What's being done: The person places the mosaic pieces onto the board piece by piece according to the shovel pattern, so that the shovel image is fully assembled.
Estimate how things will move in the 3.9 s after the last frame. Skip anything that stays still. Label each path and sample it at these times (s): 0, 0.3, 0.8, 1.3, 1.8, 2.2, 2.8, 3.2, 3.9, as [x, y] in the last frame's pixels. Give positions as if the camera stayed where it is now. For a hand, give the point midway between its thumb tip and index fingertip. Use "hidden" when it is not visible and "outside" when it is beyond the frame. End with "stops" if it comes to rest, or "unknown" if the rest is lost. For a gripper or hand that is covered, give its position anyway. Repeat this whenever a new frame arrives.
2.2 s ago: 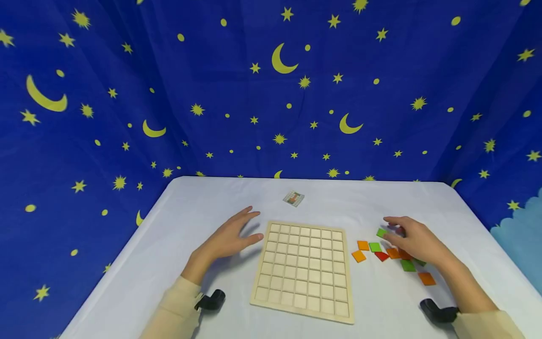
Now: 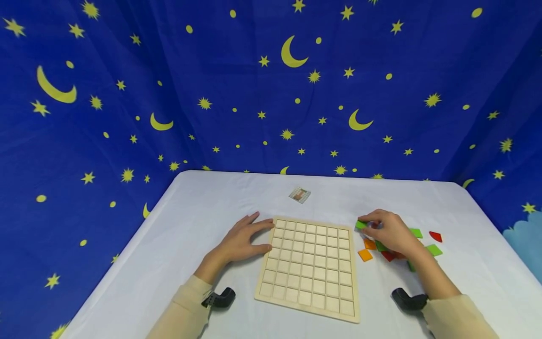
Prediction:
green square tile: [361, 225] [354, 225] [342, 223] [331, 222] [321, 222] [317, 220] [306, 222] [303, 225] [301, 226]
right hand: [359, 225] [352, 225] [339, 223] [329, 222] [319, 223] [315, 220] [304, 223] [300, 227] [301, 227]

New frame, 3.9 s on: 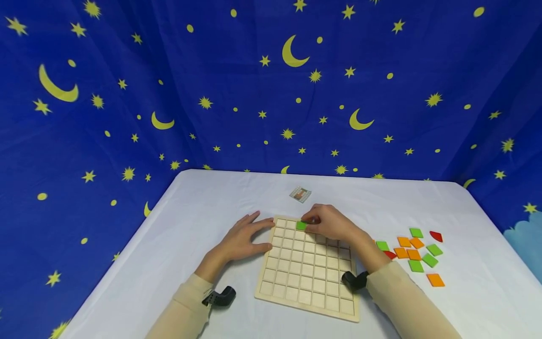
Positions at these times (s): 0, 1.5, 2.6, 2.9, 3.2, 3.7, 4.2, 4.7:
green square tile: [383, 246] hidden [381, 241] [380, 239] [379, 236] [366, 228] [352, 226] [343, 224]
right hand: [301, 226] [352, 231] [373, 235] [375, 240] [373, 238] [364, 230] [349, 228] [340, 225]

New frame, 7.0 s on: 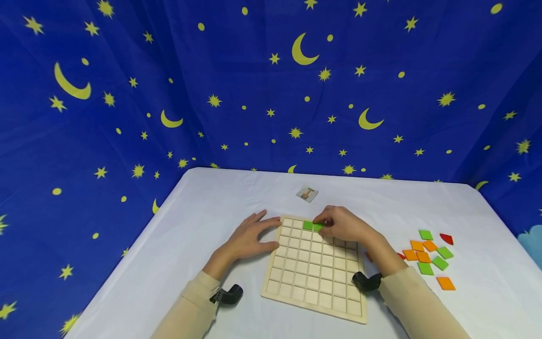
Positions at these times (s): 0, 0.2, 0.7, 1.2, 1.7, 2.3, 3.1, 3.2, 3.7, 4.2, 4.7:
green square tile: [426, 234] [426, 234] [426, 234] [426, 234] hidden hidden [427, 234] [426, 234] [423, 232] [414, 232] [403, 232]
right hand: [314, 228] [318, 228] [335, 226] [361, 228] [377, 226] [396, 223] [419, 234] [421, 236] [420, 236] [410, 235] [400, 235]

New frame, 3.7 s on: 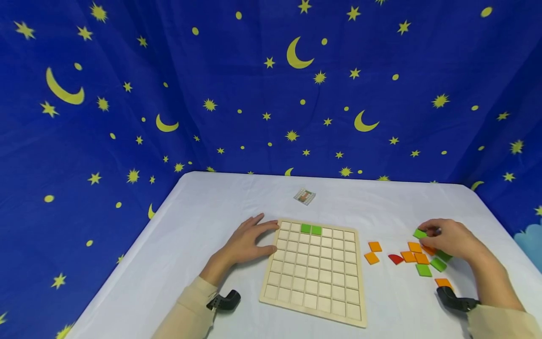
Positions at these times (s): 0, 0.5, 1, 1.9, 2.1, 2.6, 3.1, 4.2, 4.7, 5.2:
green square tile: [420, 234] [412, 233] [401, 234] [388, 232] [383, 232] [370, 231] [361, 229] [331, 230] [327, 231] [327, 232]
right hand: [418, 237] [408, 236] [397, 236] [384, 235] [379, 234] [367, 233] [359, 231] [329, 231] [325, 233] [324, 233]

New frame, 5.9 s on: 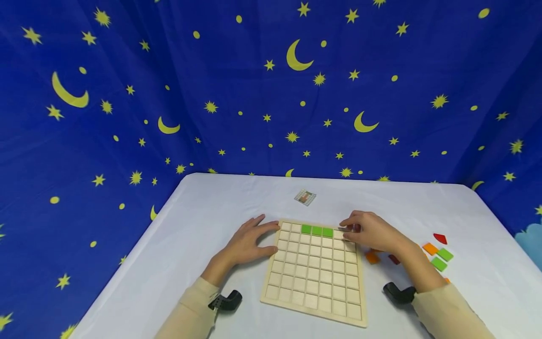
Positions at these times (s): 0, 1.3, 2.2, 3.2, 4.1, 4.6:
orange square tile: [375, 246] [375, 246] [366, 240] [342, 239] [322, 238] [316, 239]
right hand: [340, 233] [376, 246] [363, 243] [339, 241] [319, 239] [314, 241]

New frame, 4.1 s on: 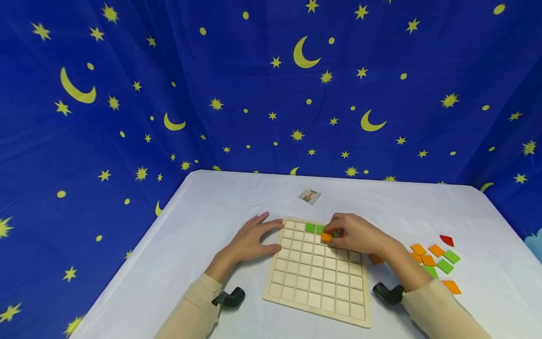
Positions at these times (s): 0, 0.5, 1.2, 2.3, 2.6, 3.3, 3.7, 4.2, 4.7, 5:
orange square tile: [376, 259] [376, 259] [376, 259] [376, 259] [376, 258] [373, 255] [373, 252] [363, 244] [344, 243] [335, 242]
right hand: [323, 239] [318, 240] [326, 237] [365, 251] [371, 256] [371, 257] [369, 253] [359, 245] [340, 244] [332, 245]

